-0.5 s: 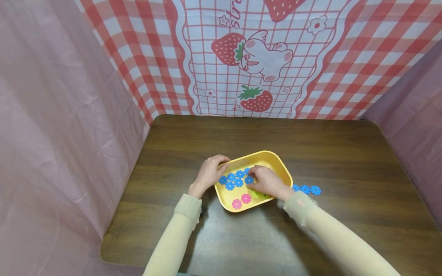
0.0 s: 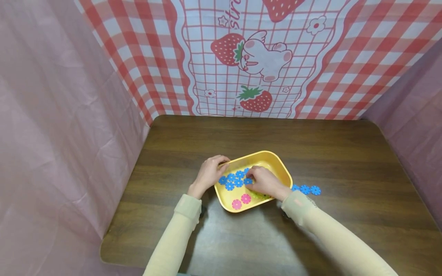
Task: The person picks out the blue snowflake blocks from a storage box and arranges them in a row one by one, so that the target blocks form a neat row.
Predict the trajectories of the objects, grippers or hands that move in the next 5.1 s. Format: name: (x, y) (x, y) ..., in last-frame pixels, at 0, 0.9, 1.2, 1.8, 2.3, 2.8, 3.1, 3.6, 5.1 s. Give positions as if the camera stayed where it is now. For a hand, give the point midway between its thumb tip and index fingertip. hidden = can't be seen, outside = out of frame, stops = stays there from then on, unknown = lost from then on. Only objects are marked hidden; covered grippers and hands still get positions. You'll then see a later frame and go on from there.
blue snowflake block: (248, 182) (253, 177) (257, 175) (268, 171) (281, 169) (295, 168) (304, 170) (314, 176) (325, 188)
right hand: (250, 181) (254, 177) (259, 175) (270, 172) (282, 169) (295, 169) (305, 171) (314, 176) (326, 187)

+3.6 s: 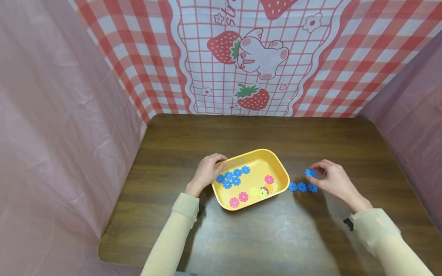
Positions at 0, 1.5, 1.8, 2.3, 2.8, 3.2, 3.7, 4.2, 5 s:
blue snowflake block: (311, 173) (322, 185) stops
right hand: (311, 174) (323, 185) (323, 186) (323, 187) (326, 183) (326, 179) (321, 173) (305, 167) (281, 163)

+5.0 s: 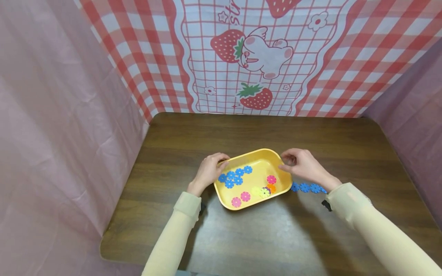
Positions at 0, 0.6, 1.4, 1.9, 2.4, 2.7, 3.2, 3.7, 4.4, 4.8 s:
blue snowflake block: (248, 169) (248, 169) (248, 169) (248, 169) (248, 170) (247, 171) (248, 172) (251, 168) (262, 163) (271, 162)
right hand: (283, 163) (269, 166) (256, 169) (253, 170) (251, 172) (250, 173) (251, 173) (253, 170) (265, 165) (273, 165)

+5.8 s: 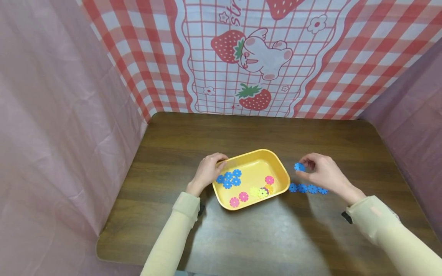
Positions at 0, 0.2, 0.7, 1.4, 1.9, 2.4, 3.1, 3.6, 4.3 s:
blue snowflake block: (300, 167) (306, 169) (320, 175) (329, 182) (331, 186) (333, 187) stops
right hand: (301, 169) (307, 170) (321, 176) (330, 182) (332, 186) (333, 187) (335, 187) (334, 180) (318, 170)

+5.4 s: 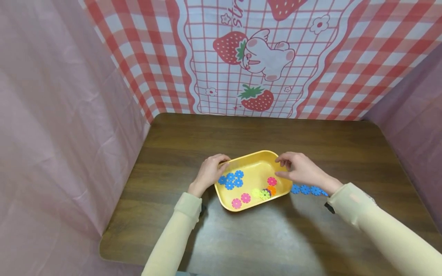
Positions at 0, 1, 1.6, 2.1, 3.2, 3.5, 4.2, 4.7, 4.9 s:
blue snowflake block: (238, 182) (238, 182) (238, 182) (238, 183) (239, 184) (242, 179) (256, 168) (267, 165) (271, 165)
right hand: (279, 169) (251, 178) (244, 183) (241, 184) (240, 184) (243, 180) (257, 171) (269, 168) (272, 167)

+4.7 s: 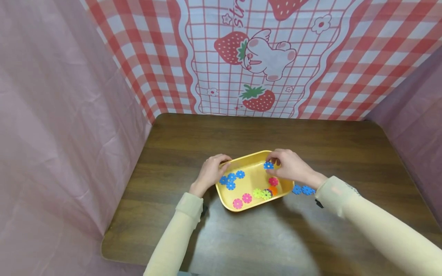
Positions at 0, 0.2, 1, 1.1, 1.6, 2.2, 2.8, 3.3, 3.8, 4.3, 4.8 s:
blue snowflake block: (269, 166) (273, 165) (292, 163) (294, 163) (300, 162) (316, 165) (335, 173) (343, 179) (347, 185) (350, 190) (349, 191)
right hand: (270, 168) (273, 167) (292, 165) (294, 165) (301, 164) (316, 167) (335, 173) (343, 180) (347, 185) (349, 190) (348, 191)

